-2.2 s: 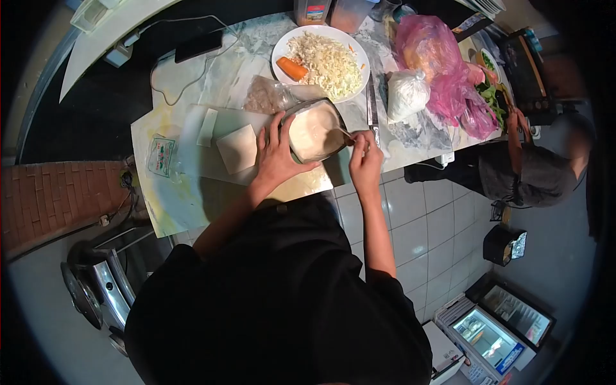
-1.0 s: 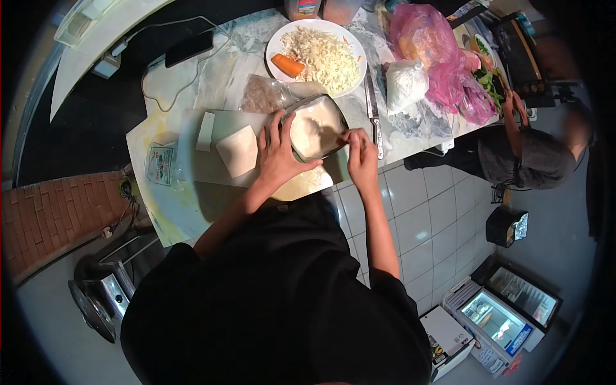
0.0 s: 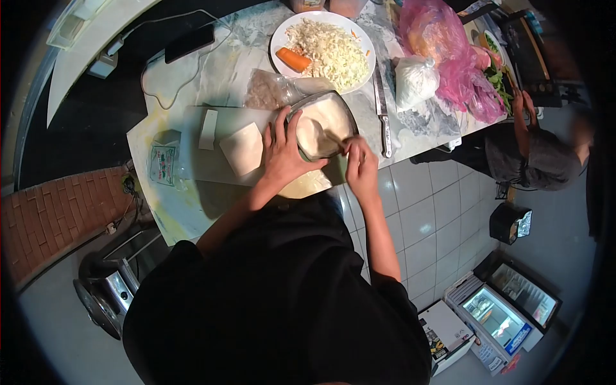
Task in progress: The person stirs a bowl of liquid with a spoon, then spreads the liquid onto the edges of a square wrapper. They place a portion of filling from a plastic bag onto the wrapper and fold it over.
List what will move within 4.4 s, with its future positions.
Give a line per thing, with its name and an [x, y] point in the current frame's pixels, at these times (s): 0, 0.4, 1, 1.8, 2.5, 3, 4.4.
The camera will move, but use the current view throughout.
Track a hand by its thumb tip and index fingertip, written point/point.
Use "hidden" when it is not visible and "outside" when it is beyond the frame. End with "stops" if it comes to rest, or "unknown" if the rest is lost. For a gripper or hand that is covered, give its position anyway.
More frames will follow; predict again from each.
metal spoon: [340, 144] [336, 147] [355, 147] [354, 149] [354, 135] [347, 154] [343, 146]
right hand: [354, 146]/[349, 152] [348, 153]/[344, 156] [373, 157]/[366, 160] [369, 159]/[363, 161] [370, 143]/[365, 146] [367, 161]/[361, 165] [356, 144]/[351, 147]

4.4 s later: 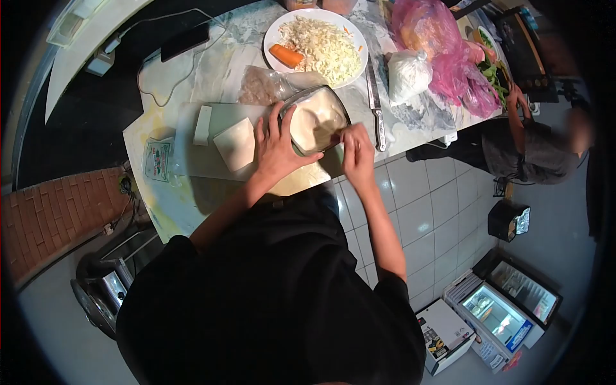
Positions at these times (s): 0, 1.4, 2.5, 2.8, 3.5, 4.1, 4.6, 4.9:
metal spoon: [335, 138] [333, 142] [330, 145] [340, 141] [352, 134] [327, 134] [338, 128] [340, 141]
right hand: [348, 136]/[343, 139] [354, 144]/[347, 149] [348, 149]/[343, 150] [357, 149]/[351, 149] [367, 139]/[361, 131] [348, 150]/[329, 132] [348, 145]/[338, 131] [350, 151]/[350, 143]

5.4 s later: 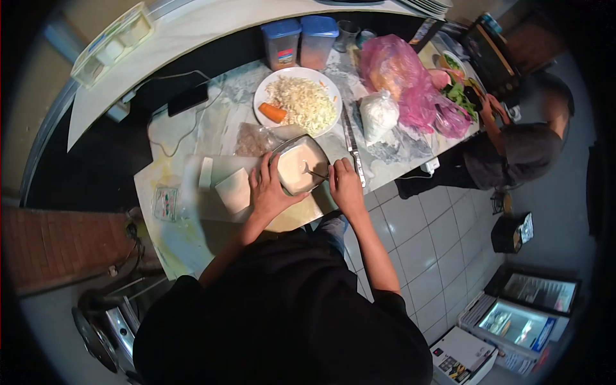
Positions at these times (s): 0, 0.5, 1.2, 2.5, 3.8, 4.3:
square black bowl: [300, 166] [295, 168] [294, 183] [287, 175] stops
metal spoon: [320, 175] [308, 174] [312, 182] [313, 165] [309, 162] [304, 165]
left hand: [303, 194]/[276, 155] [312, 194]/[273, 165] [323, 189]/[274, 195] [313, 192]/[264, 183] stops
right hand: [330, 168]/[335, 169] [320, 179]/[314, 165] [321, 178]/[317, 176] [323, 164]/[319, 164] [322, 161]/[316, 162] [316, 159]/[314, 161]

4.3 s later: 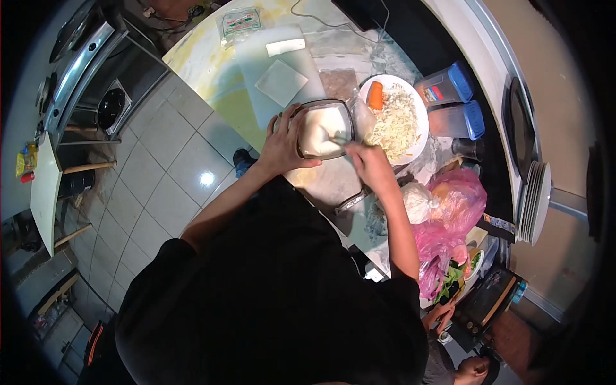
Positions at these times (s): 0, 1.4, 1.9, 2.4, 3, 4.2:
metal spoon: [342, 143] [353, 138] [343, 142] [348, 143] [345, 146] [351, 150]
left hand: [319, 164]/[305, 110] [318, 162]/[298, 113] [319, 161]/[299, 113] [318, 163]/[301, 113] [315, 172]/[306, 115] [297, 127]/[291, 118]
right hand: [353, 154]/[349, 153] [363, 146]/[361, 146] [352, 149]/[349, 149] [360, 147]/[361, 149] [358, 149]/[362, 152] [356, 149]/[349, 137]

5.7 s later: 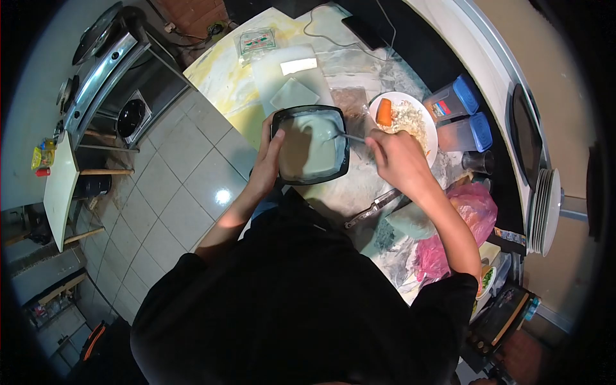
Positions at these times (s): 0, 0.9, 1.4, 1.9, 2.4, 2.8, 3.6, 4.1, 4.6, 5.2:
square black bowl: [310, 144] [313, 148] [309, 143] [313, 131] [310, 104] [314, 107] [312, 113] [312, 120] [314, 121] [314, 125]
metal spoon: [352, 138] [358, 150] [356, 151] [363, 129] [348, 135] [364, 122] [361, 134] [357, 152] [366, 129] [356, 141]
left hand: [279, 130]/[278, 113] [280, 130]/[282, 116] [277, 127]/[274, 112] [281, 118]/[277, 101] [272, 93]/[268, 75] [276, 95]/[266, 79] [274, 104]/[270, 88] [278, 111]/[273, 94] stops
right hand: [371, 142]/[373, 145] [374, 160]/[379, 161] [385, 172]/[384, 167] [374, 144]/[380, 150] [369, 136]/[376, 144] [375, 126]/[378, 135] [378, 132]/[376, 138] [370, 149]/[371, 152] [380, 138]/[376, 140] [371, 136]/[365, 137]

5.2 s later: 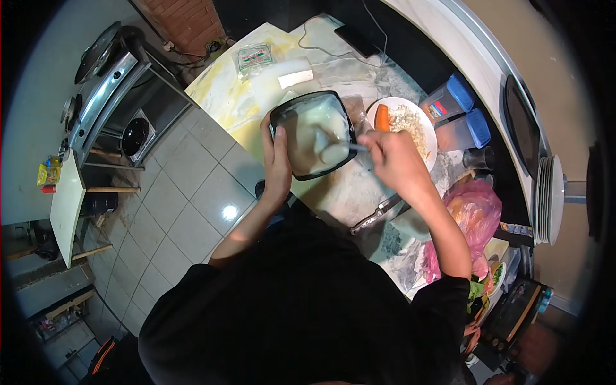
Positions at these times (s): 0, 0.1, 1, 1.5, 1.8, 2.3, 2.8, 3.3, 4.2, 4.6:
square black bowl: [313, 135] [310, 133] [308, 131] [309, 133] [308, 134] [309, 133] [311, 137] [310, 137] [334, 163] [343, 177]
metal spoon: [353, 146] [360, 133] [355, 143] [350, 142] [341, 155] [357, 146] [354, 153] [355, 160] [360, 186] [371, 191]
left hand: [278, 127]/[272, 111] [276, 127]/[267, 110] [271, 125]/[264, 112] [273, 127]/[268, 113] [273, 128]/[266, 115] [274, 127]/[267, 113] [275, 131]/[272, 116] [276, 132]/[269, 116] [307, 148]/[305, 136] [330, 159]/[325, 144]
right hand: [367, 141]/[362, 142] [377, 136]/[375, 138] [366, 147]/[369, 149] [360, 145]/[358, 147] [360, 154]/[358, 156] [370, 148]/[371, 152] [368, 151]/[365, 153] [369, 158]/[365, 156] [356, 182]/[356, 169] [361, 186]/[361, 177]

